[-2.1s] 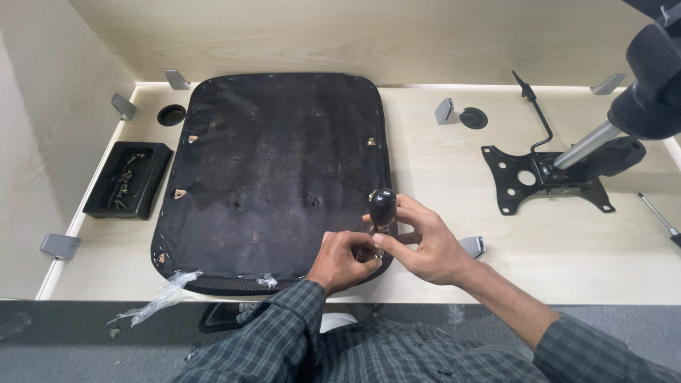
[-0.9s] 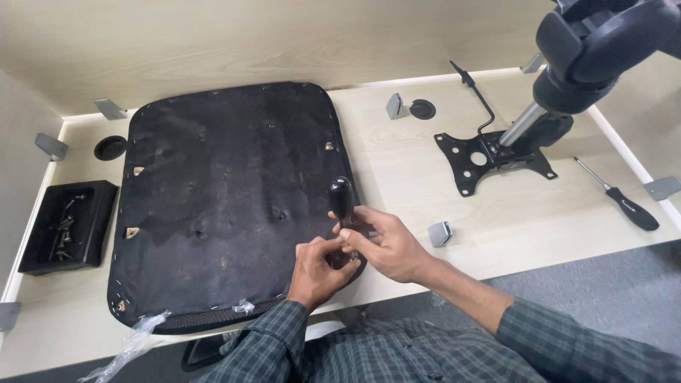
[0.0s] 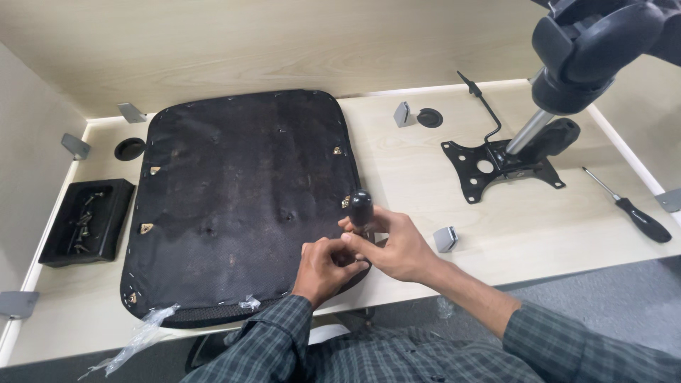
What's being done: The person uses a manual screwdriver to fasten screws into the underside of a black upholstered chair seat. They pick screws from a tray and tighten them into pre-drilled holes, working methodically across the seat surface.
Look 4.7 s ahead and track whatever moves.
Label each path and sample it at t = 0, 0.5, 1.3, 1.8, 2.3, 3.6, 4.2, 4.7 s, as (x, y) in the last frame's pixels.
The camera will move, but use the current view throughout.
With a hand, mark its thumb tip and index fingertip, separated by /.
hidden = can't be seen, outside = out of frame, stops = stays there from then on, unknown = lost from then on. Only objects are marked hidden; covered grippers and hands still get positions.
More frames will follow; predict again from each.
black-handled screwdriver: (361, 216) (368, 209) (354, 226) (353, 218) (362, 214) (365, 222) (376, 222) (361, 216)
left hand: (363, 264)/(353, 259) (356, 265)/(356, 252) (356, 265)/(349, 256) (356, 267)/(348, 261) (350, 269)/(344, 263) (359, 264)/(350, 258) (361, 268)/(355, 264) (362, 268)/(358, 262)
right hand: (346, 240)/(345, 221) (354, 228)/(358, 211) (337, 248)/(342, 234) (336, 243)/(342, 221) (341, 248)/(345, 228) (347, 250)/(347, 230) (352, 250)/(349, 231) (355, 242)/(348, 227)

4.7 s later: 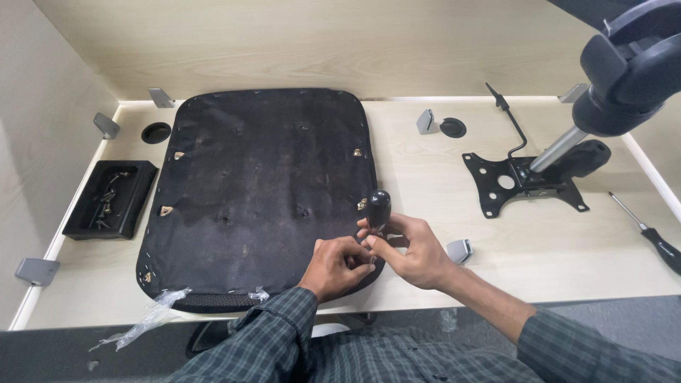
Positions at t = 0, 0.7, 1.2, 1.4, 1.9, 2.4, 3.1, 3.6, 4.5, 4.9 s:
black-handled screwdriver: (378, 216) (380, 224) (307, 192) (263, 199) (195, 192) (190, 187) (199, 183) (225, 164) (239, 166) (241, 171)
small metal screw: hidden hidden hidden hidden hidden hidden hidden (200, 157) (188, 159) (185, 162)
left hand: (373, 269)/(369, 262) (371, 268)/(364, 264) (325, 248)/(321, 243) (268, 231)/(268, 226) (166, 201)/(169, 196) (125, 211)/(127, 202) (125, 179)/(125, 173) (199, 155)/(206, 151) (182, 154)/(189, 150) (174, 156)/(178, 153)
right hand: (370, 242)/(363, 226) (358, 240)/(366, 228) (299, 207)/(304, 210) (254, 213)/(261, 220) (177, 200)/(186, 205) (175, 196)/(184, 200) (185, 192)/(193, 197) (214, 166)/(214, 175) (226, 172)/(226, 171) (231, 175)/(230, 176)

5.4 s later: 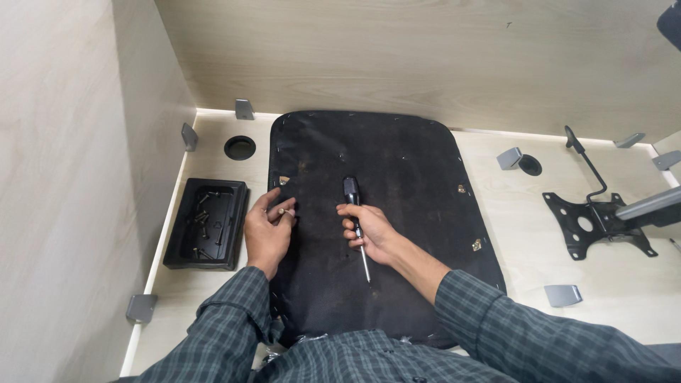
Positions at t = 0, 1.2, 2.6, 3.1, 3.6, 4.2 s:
black-handled screwdriver: (354, 210) (313, 219) (305, 212) (324, 208) (313, 218) (319, 203)
small metal screw: (285, 212) (282, 243) hidden hidden hidden hidden
small metal screw: hidden hidden hidden (260, 221) (281, 241) (284, 239)
left hand: (290, 208)/(279, 187) (282, 245)/(254, 212) (221, 241)/(213, 232) (271, 225)/(268, 213) (284, 246)/(277, 220) (287, 244)/(283, 235)
right hand: (341, 211)/(339, 210) (289, 236)/(306, 228) (284, 215)/(281, 222) (295, 218)/(311, 217) (292, 233)/(305, 231) (309, 195)/(305, 210)

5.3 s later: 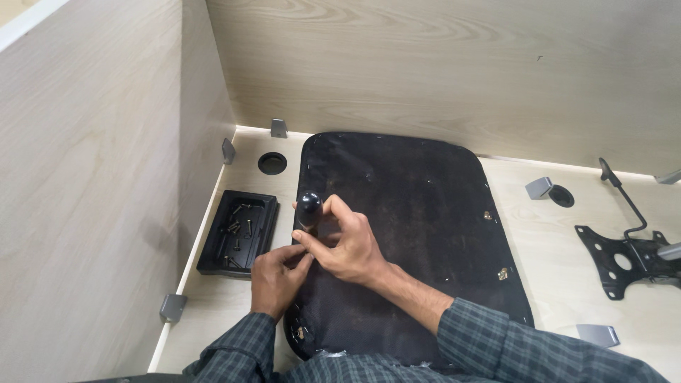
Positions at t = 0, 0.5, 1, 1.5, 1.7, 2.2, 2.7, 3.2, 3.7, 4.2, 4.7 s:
black-handled screwdriver: (309, 215) (318, 207) (287, 214) (318, 177) (334, 206) (332, 235) (335, 232) (335, 231) (334, 230) (336, 231) (338, 220)
right hand: (298, 233)/(311, 221) (302, 227)/(308, 218) (289, 236)/(297, 222) (315, 204)/(313, 197) (316, 230)/(332, 226) (308, 250)/(328, 257) (311, 249)/(333, 253) (312, 252)/(331, 254) (312, 249)/(334, 253) (316, 241)/(331, 252) (330, 224)/(326, 236)

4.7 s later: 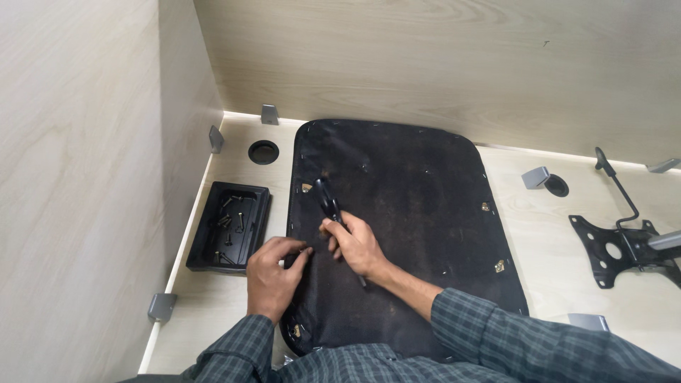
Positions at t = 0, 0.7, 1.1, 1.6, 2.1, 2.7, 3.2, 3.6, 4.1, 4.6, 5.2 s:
black-handled screwdriver: (333, 214) (310, 208) (304, 213) (316, 209) (304, 207) (313, 197) (328, 228) (329, 223) (333, 219) stops
left hand: (307, 252)/(304, 247) (306, 254)/(303, 243) (306, 254)/(304, 244) (307, 253)/(305, 244) (306, 254)/(301, 246) (307, 255)/(303, 244) (304, 251)/(300, 240) (307, 259)/(313, 232) (310, 251)/(307, 241) stops
right hand: (325, 218)/(322, 230) (288, 225)/(297, 225) (287, 229)/(296, 228) (293, 221)/(301, 231) (284, 231)/(294, 215) (307, 213)/(313, 215) (313, 245)/(324, 246) (315, 239)/(324, 242) (319, 236)/(330, 240) (321, 236)/(332, 238) (322, 230)/(328, 236)

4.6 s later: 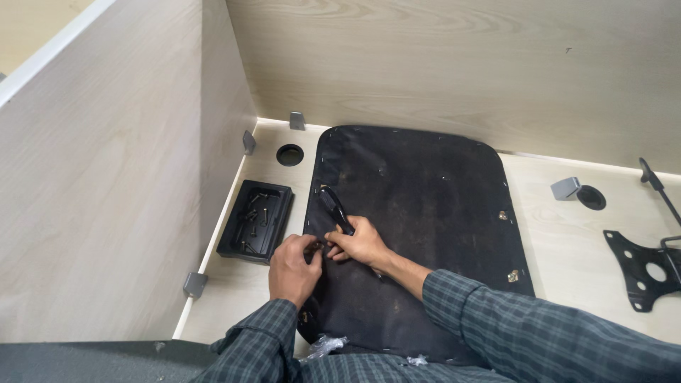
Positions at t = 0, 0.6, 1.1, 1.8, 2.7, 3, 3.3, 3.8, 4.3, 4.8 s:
black-handled screwdriver: (342, 220) (341, 219) (340, 218) (347, 188) (311, 216) (313, 218) (299, 228) (320, 198) (303, 201) (302, 205)
right hand: (328, 234)/(338, 237) (329, 228)/(336, 234) (330, 227)/(334, 233) (333, 193)/(336, 188) (306, 234)/(309, 227) (304, 234)/(307, 226) (291, 243)/(300, 235) (316, 218)/(308, 211) (303, 223)/(302, 211) (299, 229)/(306, 219)

